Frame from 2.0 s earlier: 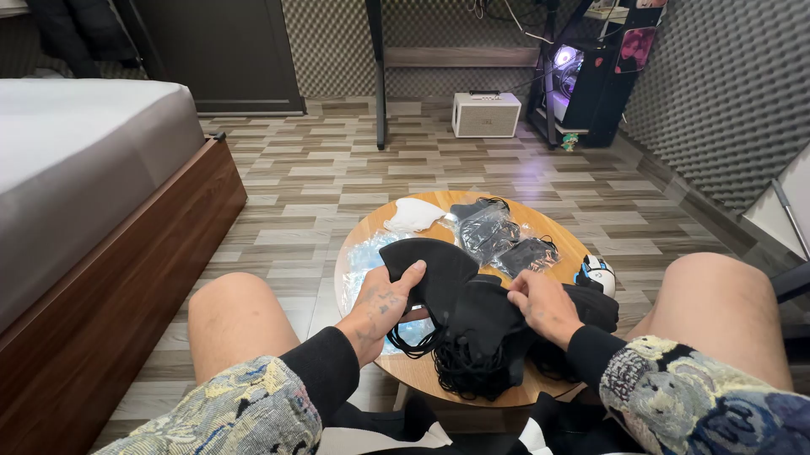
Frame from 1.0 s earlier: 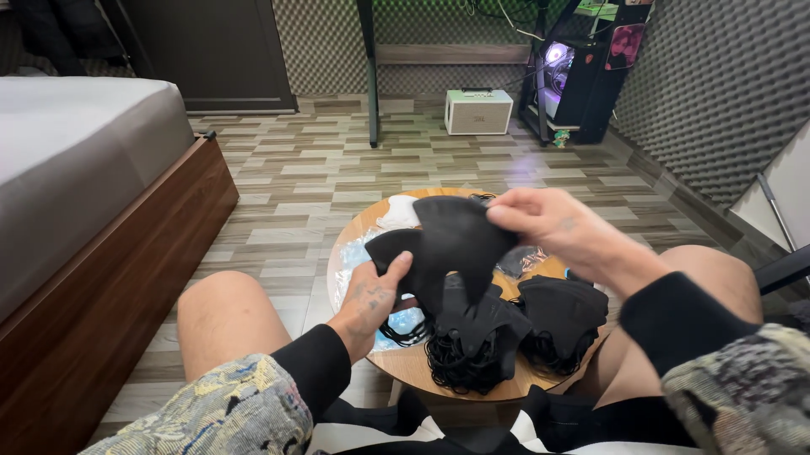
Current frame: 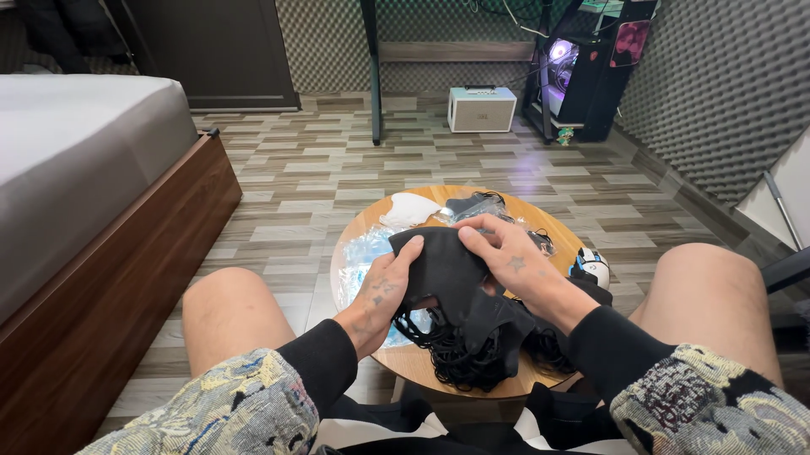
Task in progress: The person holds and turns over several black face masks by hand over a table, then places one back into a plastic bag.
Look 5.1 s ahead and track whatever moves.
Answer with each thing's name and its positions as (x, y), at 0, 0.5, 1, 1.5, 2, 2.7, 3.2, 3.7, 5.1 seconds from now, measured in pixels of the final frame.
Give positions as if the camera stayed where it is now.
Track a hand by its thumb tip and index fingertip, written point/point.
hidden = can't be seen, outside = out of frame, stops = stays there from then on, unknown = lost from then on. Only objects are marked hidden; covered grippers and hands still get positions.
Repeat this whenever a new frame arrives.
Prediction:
stack of black face masks: (439, 269) (453, 272) (452, 273) (427, 273) (419, 272) (419, 273) (415, 270) (411, 259) (448, 274)
black face mask: hidden hidden hidden hidden (474, 306) (477, 307) (508, 290) (443, 283) hidden
left hand: (425, 235)/(438, 265) (417, 221)/(423, 221) (444, 241)/(447, 257) (422, 254)/(425, 270) (413, 254)/(417, 269) (412, 256)/(415, 271) (408, 252)/(406, 268) (433, 246)/(430, 258) (409, 227)/(414, 233)
right hand: (462, 232)/(454, 230) (474, 239)/(461, 240) (470, 238)/(458, 238) (476, 292)/(489, 282) (482, 313)/(494, 279) (485, 300)/(495, 293) (520, 265)/(518, 269) (456, 263)/(456, 257) (461, 250)/(452, 259)

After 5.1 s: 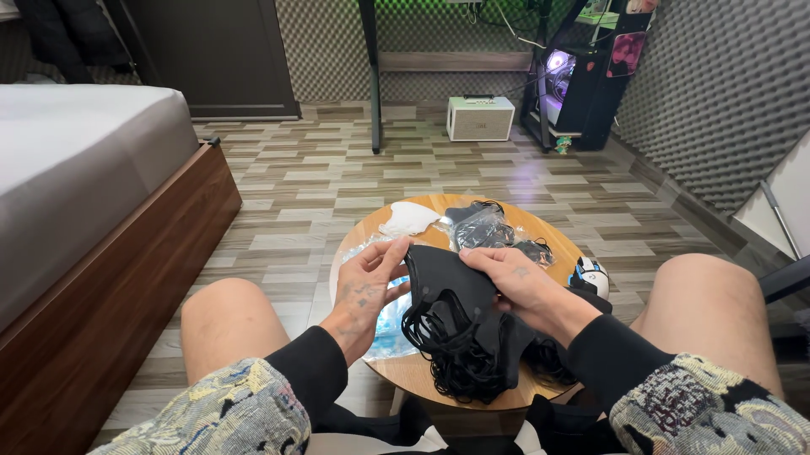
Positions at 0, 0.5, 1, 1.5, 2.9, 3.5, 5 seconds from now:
stack of black face masks: (448, 284) (450, 285) (449, 282) (435, 275) (433, 282) (418, 274) (432, 280)
black face mask: hidden hidden hidden hidden (492, 310) (502, 265) (447, 267)
left hand: (410, 237)/(415, 243) (412, 238)/(421, 243) (409, 229)/(417, 243) (429, 270)/(432, 281) (427, 274)/(434, 287) (412, 268)/(415, 280) (413, 243)/(448, 277)
right hand: (462, 260)/(452, 269) (464, 259)/(456, 271) (465, 254)/(454, 263) (491, 240)/(479, 266) (503, 288)/(498, 290) (530, 246)/(524, 244) (468, 253)/(476, 253)

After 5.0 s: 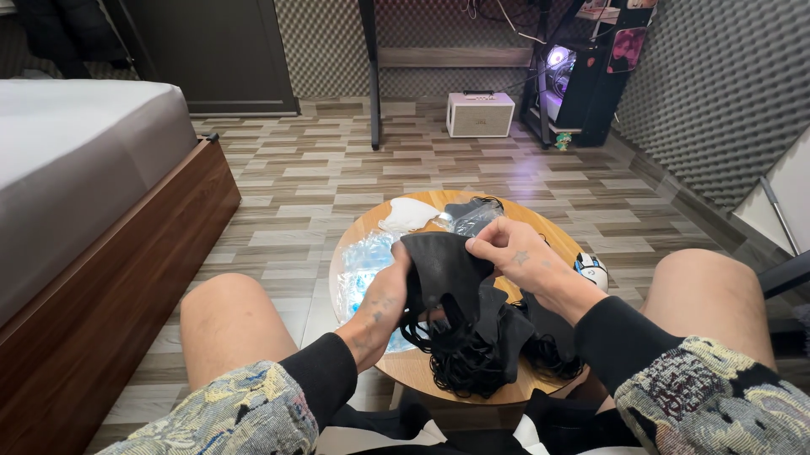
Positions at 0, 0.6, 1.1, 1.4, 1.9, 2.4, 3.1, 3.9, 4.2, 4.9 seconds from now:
stack of black face masks: (430, 276) (447, 275) (452, 279) (454, 281) (436, 270) (407, 264) (409, 266) (406, 263) (414, 269) (439, 273)
black face mask: hidden hidden hidden hidden hidden (471, 308) (475, 308) (483, 296) (445, 265) (454, 267)
left hand: (411, 238)/(446, 273) (434, 245)/(438, 264) (416, 230)/(422, 236) (407, 226)/(425, 237) (433, 264)/(430, 280) (403, 259)/(403, 269) (404, 262)/(403, 271) (406, 263)/(403, 276) (425, 263)/(429, 274) (427, 231)/(449, 270)
right hand: (467, 249)/(475, 249) (461, 240)/(451, 242) (466, 246)/(456, 254) (466, 248)/(452, 249) (479, 232)/(464, 236) (485, 311)/(487, 284) (496, 300)/(500, 294) (506, 263)/(504, 269) (479, 248)/(485, 252) (473, 247)/(484, 247)

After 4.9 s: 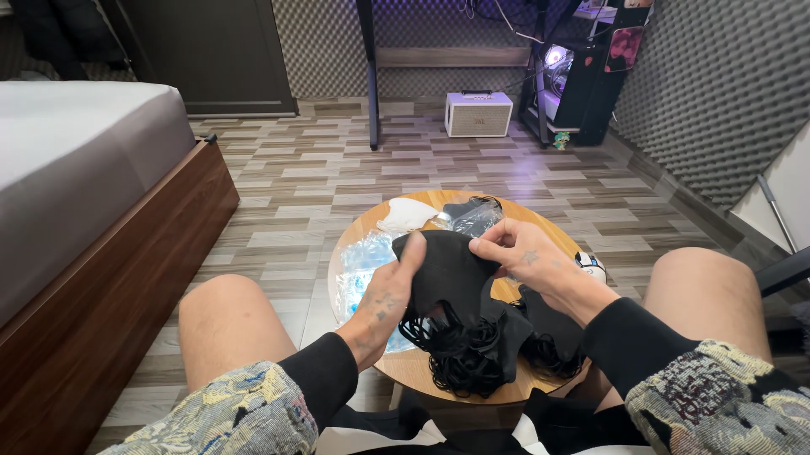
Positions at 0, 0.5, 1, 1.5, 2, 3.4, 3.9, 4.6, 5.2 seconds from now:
stack of black face masks: (437, 272) (458, 276) (453, 279) (433, 267) (412, 272) stops
small bunch of black face masks: hidden hidden hidden hidden hidden (461, 303) (475, 301) (473, 322) (474, 333)
left hand: (425, 230)/(447, 269) (429, 230)/(425, 236) (414, 230)/(424, 234) (432, 258)/(423, 267) (413, 262)/(401, 269) (407, 270)/(397, 274) (410, 273)/(400, 277) stops
right hand: (471, 245)/(482, 246) (476, 242)/(467, 257) (468, 247)/(465, 268) (471, 230)/(463, 248) (486, 276)/(504, 265) (479, 285)/(491, 274) (495, 275)/(499, 266) (505, 308)/(510, 296) (505, 311)/(512, 306)

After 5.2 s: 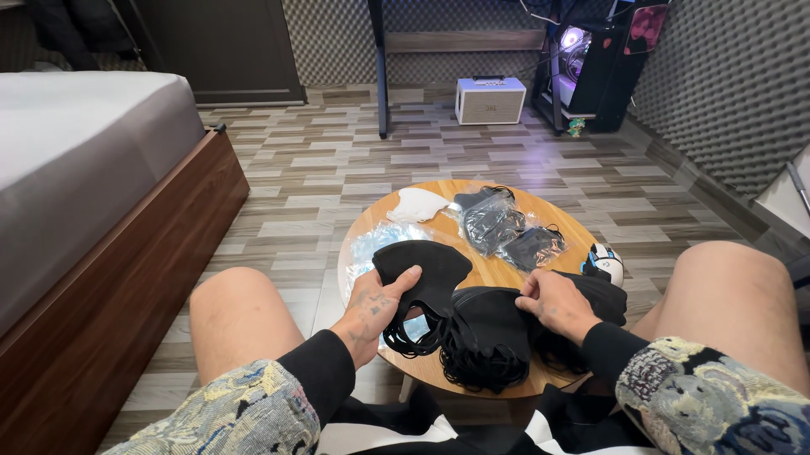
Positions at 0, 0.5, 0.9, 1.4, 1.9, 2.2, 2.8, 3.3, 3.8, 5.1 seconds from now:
stack of black face masks: (424, 272) (423, 271) (431, 274) (430, 268) (450, 282) (459, 283) (467, 289) (469, 294) (444, 274) (432, 271)
black face mask: (489, 313) (495, 313) (515, 305) (464, 278) (460, 275) (463, 279) hidden hidden hidden hidden
black face mask: hidden hidden hidden hidden hidden hidden hidden hidden (492, 315) (524, 290)
left hand: (425, 265)/(416, 271) (426, 265)/(418, 272) (429, 273)/(430, 276) (436, 285)/(439, 286) (410, 223)/(438, 256) (451, 253)/(453, 263) (434, 233)/(447, 237) (471, 278)/(466, 287) (443, 264)/(437, 274) (432, 264)/(428, 274)
right hand: (518, 304)/(525, 299) (528, 294)/(528, 289) (511, 264)/(516, 271) (495, 248)/(502, 256) (491, 258)/(501, 263) (480, 244)/(481, 238) (483, 261)/(470, 258) (481, 257)/(473, 255) (492, 314)/(504, 287) (543, 262)/(536, 265)

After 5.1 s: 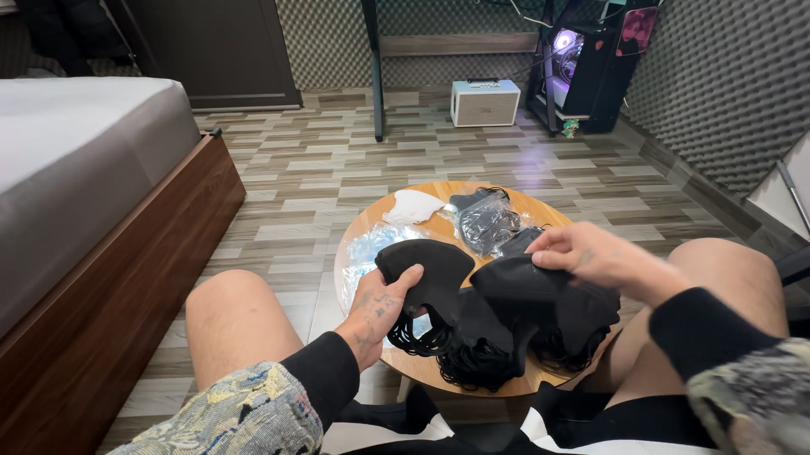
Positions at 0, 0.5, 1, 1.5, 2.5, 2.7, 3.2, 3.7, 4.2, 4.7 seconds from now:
stack of black face masks: (427, 270) (430, 272) (432, 273) (457, 281) (482, 283) (481, 285) (485, 298) (483, 300) (493, 278) (492, 286)
black face mask: (519, 288) (455, 275) (457, 273) (461, 276) hidden hidden hidden hidden hidden hidden
clear plastic bag with blue print: (364, 270) (364, 270) (364, 270) (364, 270) (364, 270) (364, 270) (364, 270) (397, 278) (411, 222) (417, 254)
left hand: (427, 262)/(423, 273) (449, 263)/(444, 277) (457, 255)/(453, 272) (451, 251)/(454, 264) (466, 258)/(455, 254) (461, 263)/(447, 259) (360, 316)/(357, 304) (367, 284)/(353, 282) (400, 224)/(397, 224) (418, 240)/(415, 244)
right hand: (537, 260)/(531, 263) (475, 255)/(484, 254) (481, 258)/(490, 258) (471, 247)/(463, 254) (495, 231)/(490, 238) (476, 279)/(482, 285) (491, 283)/(495, 294) (492, 287)/(493, 296) (490, 262)/(474, 281) (494, 276)/(495, 279)

